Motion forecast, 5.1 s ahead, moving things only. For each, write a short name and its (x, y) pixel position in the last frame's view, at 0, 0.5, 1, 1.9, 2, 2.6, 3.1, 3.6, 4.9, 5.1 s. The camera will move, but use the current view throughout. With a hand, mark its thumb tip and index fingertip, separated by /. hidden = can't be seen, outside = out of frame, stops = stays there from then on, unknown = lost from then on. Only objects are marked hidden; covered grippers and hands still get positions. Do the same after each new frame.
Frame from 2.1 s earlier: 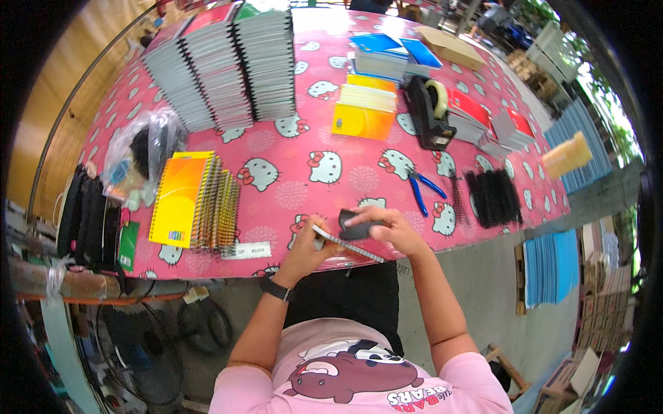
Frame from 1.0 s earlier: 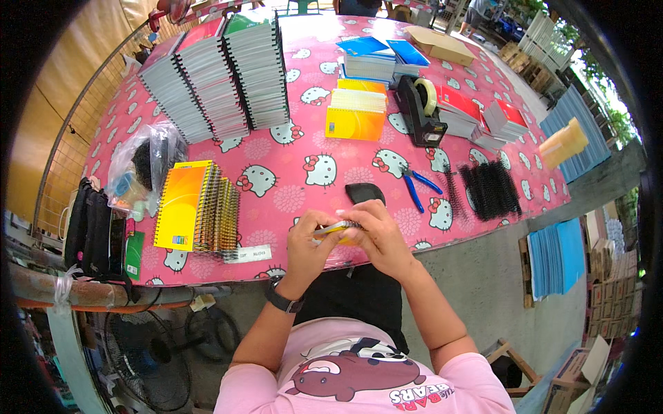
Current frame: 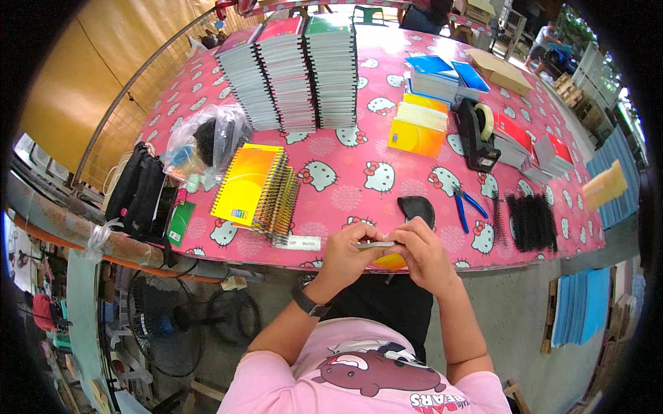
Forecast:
yellow notebook: (381, 253) (231, 200) (248, 181) stops
yellow notebook: hidden hidden hidden (413, 147) (399, 178) (378, 233) (384, 237) stops
black spiral coil: hidden hidden hidden hidden hidden (500, 217) (430, 252) (433, 251) (434, 265) (430, 268)
left hand: (385, 249)/(380, 239) (229, 141)/(232, 138) (345, 156)/(346, 135) (399, 141)/(402, 135) (386, 173)/(391, 166) (394, 244)/(395, 234) (400, 248)/(400, 239) (400, 248)/(399, 238) (409, 256)/(408, 245) (409, 257)/(409, 242)
right hand: (393, 252)/(392, 236) (431, 222)/(431, 208) (439, 230)/(441, 220) (445, 225)/(447, 220) (467, 222)/(469, 218) (503, 206)/(500, 203) (424, 259)/(422, 245) (429, 251)/(425, 240) (413, 246)/(405, 210) (406, 243)/(403, 208)

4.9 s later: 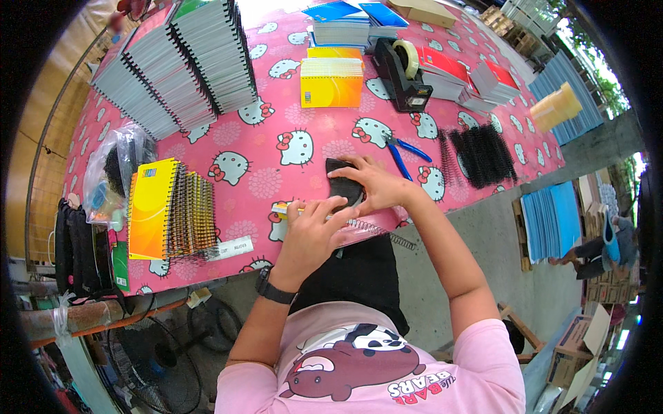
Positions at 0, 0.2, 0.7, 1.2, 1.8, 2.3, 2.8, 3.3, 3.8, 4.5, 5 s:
black rubber pad: (344, 182) (341, 184) (363, 231) (353, 212) (342, 205) (329, 205) (363, 170) stops
yellow notebook: (314, 212) (315, 214) (325, 230) (327, 227) (329, 225) (332, 226) (336, 208) (332, 219) (325, 230) (153, 206) (153, 188)
black spiral coil: (381, 233) (378, 238) (376, 246) (359, 241) (345, 230) (339, 229) (338, 198) (336, 209) (317, 224) hidden hidden
left hand: (350, 230)/(346, 218) (350, 232)/(346, 215) (328, 236)/(318, 222) (327, 230)/(314, 210) (327, 227)/(305, 217) (327, 227)/(305, 215) (332, 211)/(315, 200) (329, 216)/(319, 211) (324, 224)/(314, 216) (136, 242)/(118, 238) (174, 202)/(122, 164)
right hand: (354, 213)/(335, 177) (345, 212)/(332, 175) (377, 230)/(360, 217) (361, 232)/(350, 215) (348, 216)/(342, 198) (339, 217)/(332, 197) (337, 216)/(335, 188) (331, 223)/(332, 201) (328, 239)/(328, 210) (364, 200)/(365, 186) (373, 194)/(371, 185)

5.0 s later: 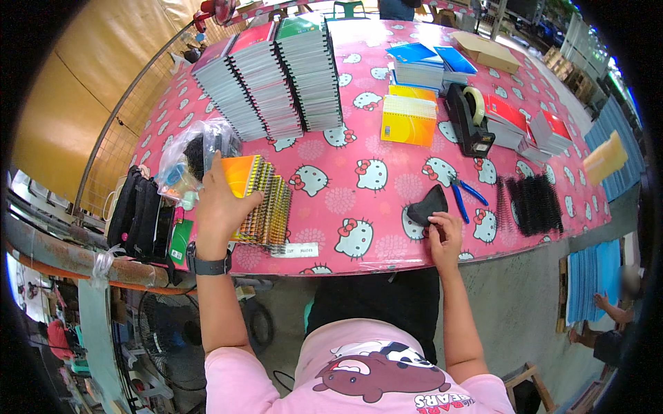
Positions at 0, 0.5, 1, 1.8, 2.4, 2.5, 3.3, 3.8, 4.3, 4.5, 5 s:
yellow notebook: (238, 180) (226, 198) (266, 166) (299, 144) (296, 148) (295, 146) (285, 151) (287, 150) (290, 153) (292, 151) (296, 151)
stack of yellow spiral notebooks: (256, 202) (246, 204) (279, 177) (311, 158) (310, 161) (310, 160) (302, 164) (304, 163) (307, 166) (309, 163) (313, 165)
left hand: (258, 196)/(216, 151) (237, 247)/(225, 227) (285, 222)/(277, 209) (257, 163)/(271, 143) (252, 176)/(268, 155) (251, 177)/(266, 156) (257, 175)/(270, 161) (255, 177)/(272, 161) (264, 177)/(277, 165) (259, 175)/(279, 167) (249, 167)/(268, 146)
right hand: (432, 228)/(433, 220) (436, 229)/(438, 219) (419, 217)/(418, 205) (331, 109)/(326, 114) (336, 111)/(328, 124) (335, 111)/(327, 122) (343, 124)/(332, 136) (351, 125)/(342, 138) (354, 124)/(342, 137) (352, 120)/(340, 133) (333, 113)/(328, 116)

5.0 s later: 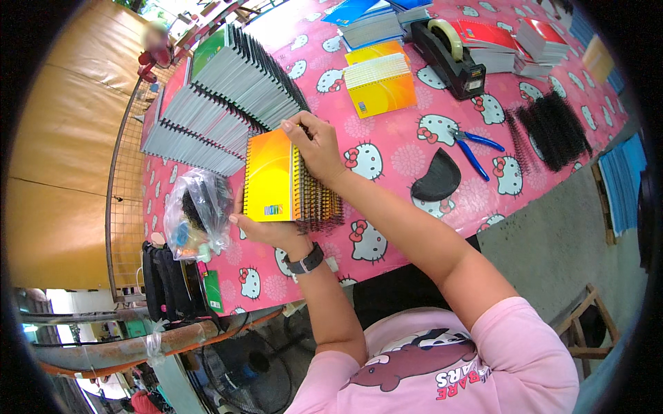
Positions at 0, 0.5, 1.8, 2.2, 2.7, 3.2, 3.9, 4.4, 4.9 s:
left hand: (226, 221)/(239, 185) (241, 228)/(255, 193) (256, 221)/(266, 190) (257, 218)/(267, 187) (254, 221)/(259, 189) (258, 218)/(262, 190) (260, 212)/(273, 195) (265, 199)/(274, 186) (317, 231)/(295, 209)
right hand: (284, 122)/(283, 125) (327, 112)/(307, 129) (319, 131)/(312, 137) (322, 130)/(314, 142) (306, 115)/(297, 136) (308, 113)/(296, 133) (323, 176)/(328, 160) (318, 161)/(314, 150) (339, 165)/(325, 146)

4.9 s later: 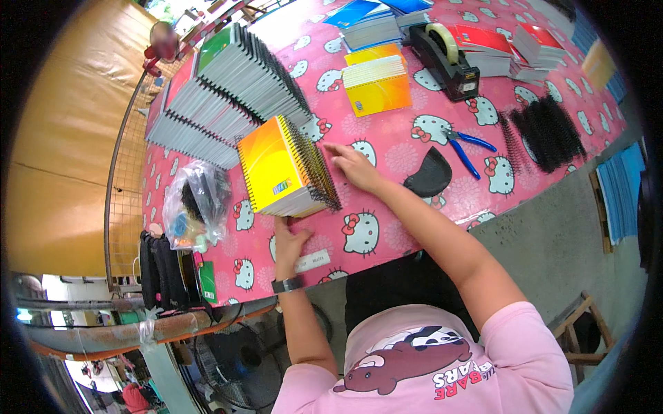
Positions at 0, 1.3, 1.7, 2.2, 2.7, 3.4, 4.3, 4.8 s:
yellow notebook: (269, 164) (273, 163) (276, 163) (275, 163) (273, 166) (273, 161) (268, 165) (244, 178)
stack of yellow spiral notebooks: (286, 171) (288, 170) (289, 170) (288, 168) (284, 171) (286, 168) (285, 172) (268, 186)
left hand: (312, 226)/(292, 204) (315, 209)/(290, 198) (319, 208)/(295, 197) (311, 209)/(286, 197) (245, 216)/(264, 197) (232, 169)/(259, 146) (263, 194)/(274, 182) (242, 192)/(251, 181)
right hand: (335, 162)/(323, 144) (314, 149)/(293, 147) (311, 153)/(294, 149) (307, 137)/(292, 134) (278, 110)/(276, 130) (307, 136)/(307, 119) (320, 160)/(322, 150) (287, 217)/(311, 187)

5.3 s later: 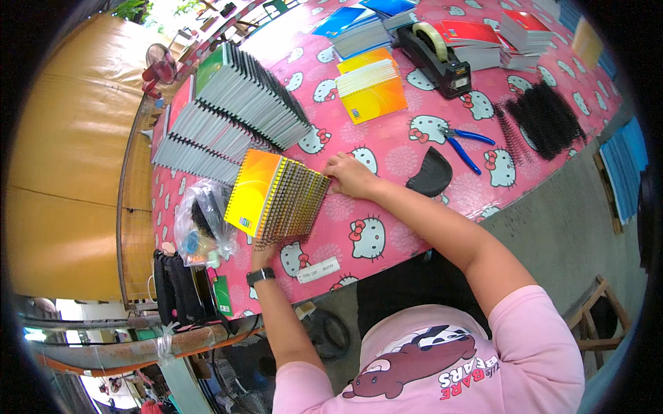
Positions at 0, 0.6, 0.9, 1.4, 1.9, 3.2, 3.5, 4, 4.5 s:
yellow notebook: hidden hidden hidden (359, 75) (397, 229) (390, 230) (395, 231) stops
black spiral coil: hidden hidden hidden hidden hidden (477, 174) (448, 218) (449, 225) (447, 229)
left hand: (273, 231)/(268, 219) (259, 214)/(256, 205) (266, 234)/(261, 225) (336, 273)/(328, 265) (391, 233)/(396, 213) (408, 233)/(402, 224) (411, 235)/(405, 227) stops
right hand: (332, 192)/(322, 176) (329, 190)/(324, 177) (341, 152)/(336, 141) (377, 73)/(378, 68) (407, 235)/(403, 221) (468, 174)/(460, 163) (440, 226)/(433, 217) (436, 225)/(429, 223) (441, 237)/(431, 217)

